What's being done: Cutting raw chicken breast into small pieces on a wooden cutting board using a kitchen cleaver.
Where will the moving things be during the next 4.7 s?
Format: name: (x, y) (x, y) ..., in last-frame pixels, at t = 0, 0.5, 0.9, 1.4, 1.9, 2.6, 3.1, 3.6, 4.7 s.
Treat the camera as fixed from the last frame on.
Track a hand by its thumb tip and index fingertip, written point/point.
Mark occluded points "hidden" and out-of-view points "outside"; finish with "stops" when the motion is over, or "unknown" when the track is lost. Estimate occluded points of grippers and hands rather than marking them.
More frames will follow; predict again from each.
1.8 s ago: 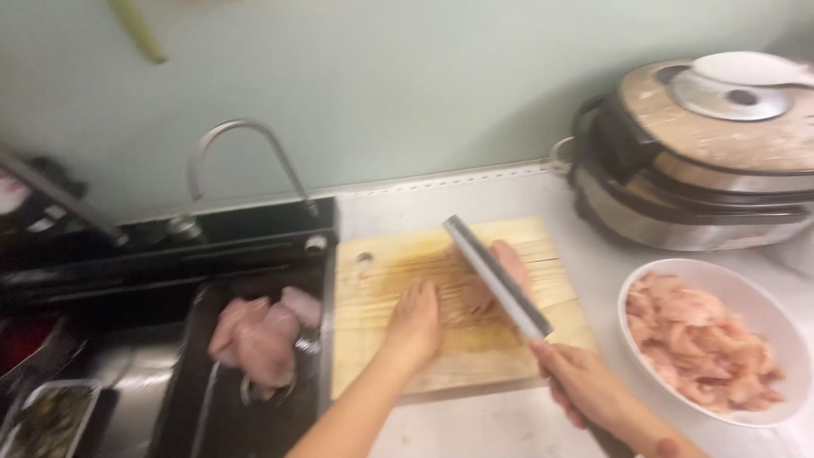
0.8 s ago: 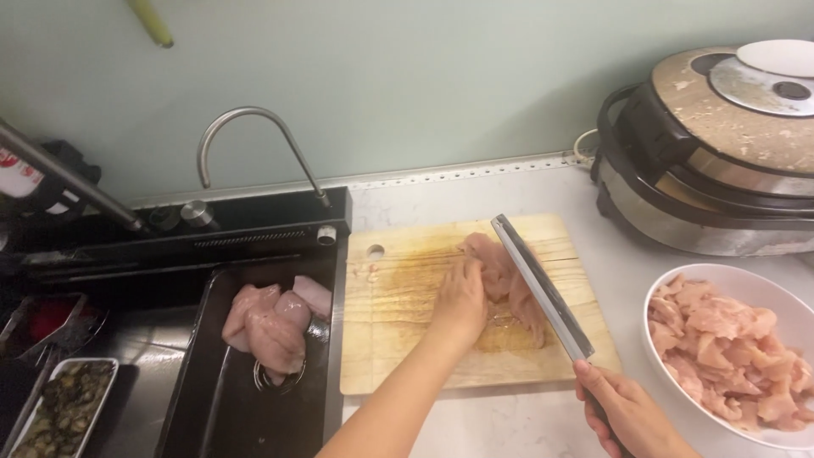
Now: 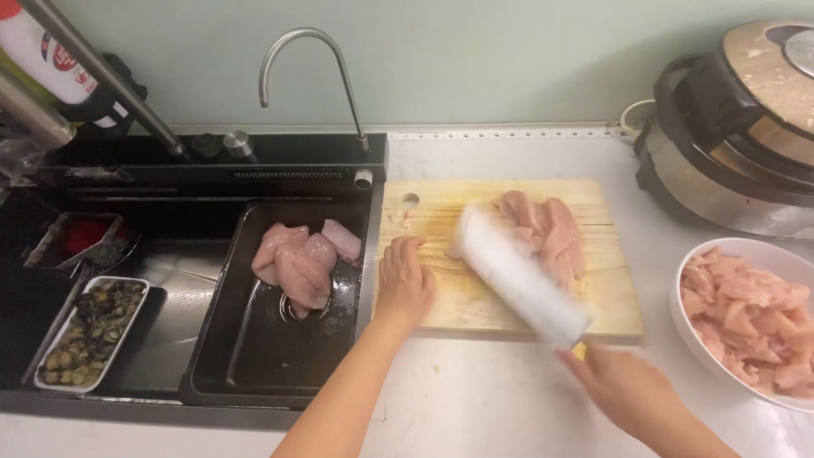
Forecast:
steel kitchen cleaver: (527, 279) (527, 267) (540, 268) (548, 274) (585, 292) (594, 271) (572, 261) (572, 260) (544, 245)
small raw chicken chunk: hidden hidden hidden hidden hidden (541, 237) (527, 244) (530, 248) (468, 249)
left hand: (423, 269)/(421, 239) (424, 272)/(422, 244) (423, 275)/(423, 243) (462, 264)/(461, 233) (606, 263)/(594, 219) (513, 245)/(519, 224) (509, 244)/(512, 211) (530, 244)/(514, 218) (425, 274)/(425, 260)
right hand: (565, 354)/(590, 360) (567, 340)/(589, 366) (571, 349)/(585, 359) (591, 337)/(604, 376) (603, 336)/(602, 376) (621, 332)/(623, 375) (602, 326)/(607, 366) (604, 327)/(609, 365) (574, 320)/(594, 350)

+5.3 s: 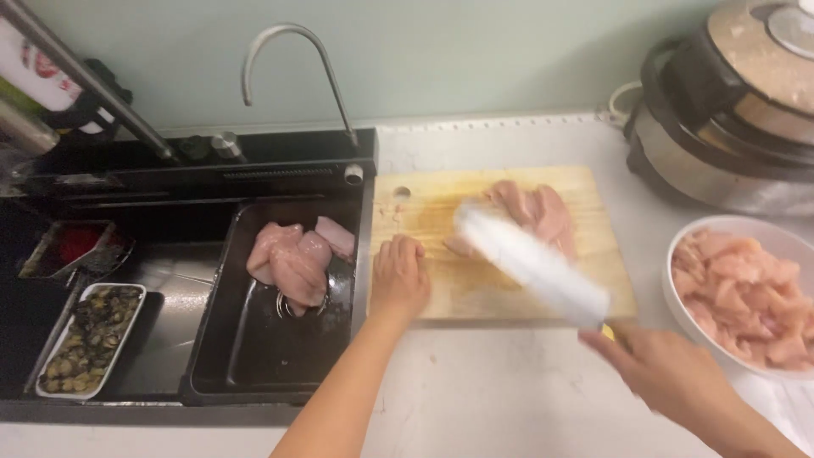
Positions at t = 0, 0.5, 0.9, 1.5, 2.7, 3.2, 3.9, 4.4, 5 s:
steel kitchen cleaver: (537, 268) (521, 285) (531, 284) (528, 287) (590, 264) (573, 260) (534, 283) (551, 224) (539, 223)
small raw chicken slice: hidden hidden hidden hidden (535, 196) (466, 242) (457, 248) (467, 241) (718, 231)
left hand: (415, 262)/(416, 250) (412, 263)/(414, 249) (414, 270)/(417, 254) (422, 223)/(419, 213) (532, 195)/(534, 191) (461, 247)/(458, 221) (425, 266)/(423, 248) (451, 252)/(449, 224) (721, 237)/(711, 183)
right hand: (586, 336)/(614, 361) (560, 346)/(585, 355) (571, 341)/(583, 363) (570, 348)/(587, 359) (615, 331)/(613, 367) (608, 331)/(619, 366) (568, 340)/(580, 365) (579, 294)/(584, 340) (581, 307)/(578, 342)

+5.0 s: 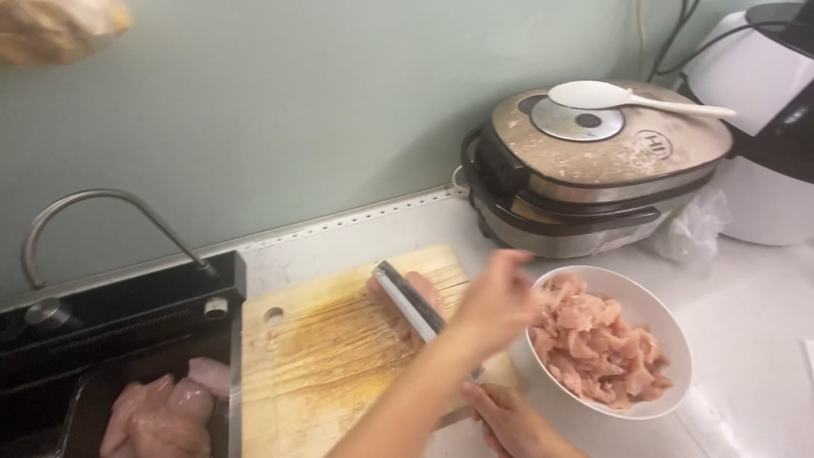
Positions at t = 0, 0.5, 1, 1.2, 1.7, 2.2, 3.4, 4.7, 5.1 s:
steel kitchen cleaver: (417, 309) (423, 331) (471, 294) (460, 300) (430, 321) (413, 381) (440, 328) (463, 307) (455, 300)
tiny raw chicken piece: hidden hidden (413, 319) (406, 330) (361, 348) hidden hidden hidden hidden
left hand: (542, 305)/(524, 258) (624, 329)/(631, 312) (395, 309)/(391, 290) (405, 335)/(399, 307) (351, 372)/(330, 339) (312, 390)/(303, 369) (396, 341)/(395, 317) (378, 313)/(374, 296) (392, 267)/(395, 272)
right hand: (470, 385)/(478, 420) (491, 383)/(494, 412) (504, 352)/(508, 395) (493, 356)/(497, 400) (472, 394)/(490, 419) (456, 441)/(480, 452) (477, 381)/(488, 423) (491, 361)/(494, 403) (478, 366)/(483, 380)

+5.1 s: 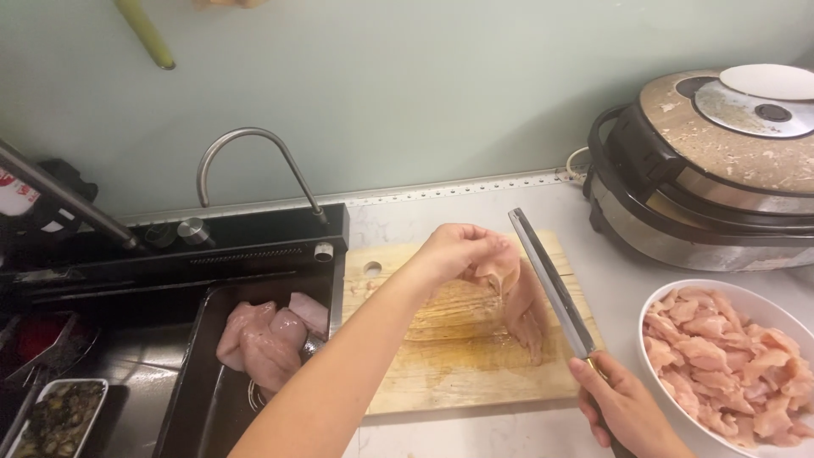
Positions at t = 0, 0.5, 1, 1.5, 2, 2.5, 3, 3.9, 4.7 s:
steel kitchen cleaver: (556, 288) (533, 297) (526, 296) (480, 325) (444, 278) (454, 316) (455, 289) (444, 285) (403, 289)
long raw chicken strip: (496, 266) (484, 229) (434, 313) (458, 305) (448, 305) (442, 311) (431, 316) (423, 318) hidden
left hand: (503, 240)/(501, 247) (472, 197)/(474, 210) (413, 309)/(402, 307) (445, 297)/(437, 291) (441, 301)/(432, 292) (433, 301)/(424, 295) (412, 302)/(408, 302) (406, 302)/(403, 301) (410, 315)/(403, 305)
right hand: (573, 358)/(574, 374) (565, 352)/(556, 375) (566, 356)/(558, 385) (522, 377)/(525, 413) (475, 318)/(480, 349) (493, 361)/(501, 402) (493, 333)/(495, 371) (480, 323)/(484, 358) (435, 327)/(440, 360)

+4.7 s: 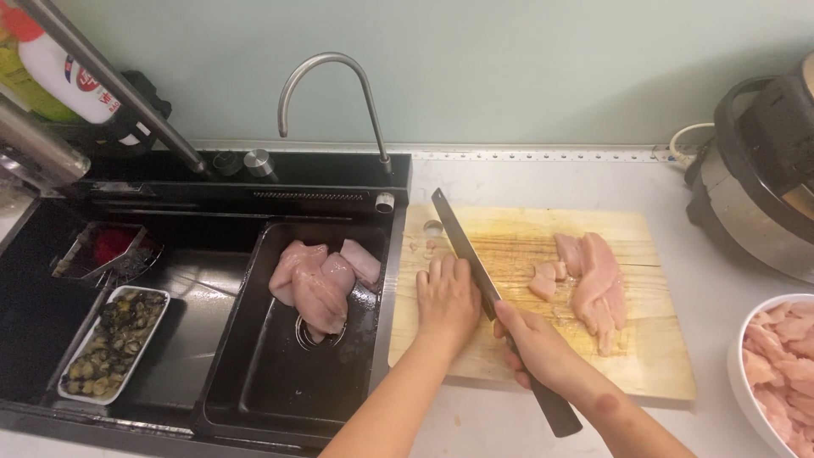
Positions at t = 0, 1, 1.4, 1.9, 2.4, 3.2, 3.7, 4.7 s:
steel kitchen cleaver: (469, 257) (540, 272) (501, 259) (571, 245) (558, 308) (566, 310) (606, 296) (624, 299)
small raw chicken piece: hidden hidden (506, 303) (500, 295) (491, 289) (491, 289) (537, 301) hidden
left hand: (471, 286)/(466, 275) (493, 293)/(485, 290) (500, 304)/(497, 293) (494, 286)/(484, 284) (451, 290)/(452, 281) (471, 300)/(468, 273) (531, 303)/(537, 304) (520, 294)/(521, 261)
right hand: (501, 304)/(499, 338) (585, 328)/(576, 368) (543, 298)/(537, 334) (602, 324)/(605, 337) (615, 418)/(628, 398) (623, 382)/(633, 429) (652, 378)/(645, 423) (666, 383)/(668, 432)

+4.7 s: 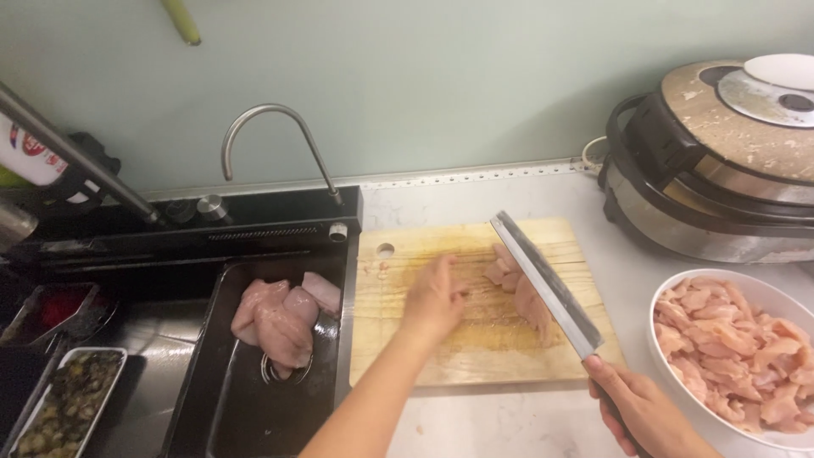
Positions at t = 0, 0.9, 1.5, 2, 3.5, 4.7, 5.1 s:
steel kitchen cleaver: (551, 289) (519, 275) (511, 281) (504, 330) (560, 287) (545, 292) (507, 289)
small raw chicken chunk: hidden hidden hidden (490, 266) (500, 280) (475, 283) (444, 291)
left hand: (462, 296)/(460, 267) (400, 315)/(405, 285) (398, 310)/(404, 282) (400, 305)/(402, 278) (488, 290)/(498, 267) (469, 294)/(469, 267) (450, 292)/(433, 279)
right hand: (590, 357)/(599, 402) (559, 365)/(564, 386) (560, 361)/(574, 386) (549, 395)/(562, 411) (595, 352)/(597, 399) (584, 361)/(595, 403) (551, 356)/(562, 409)

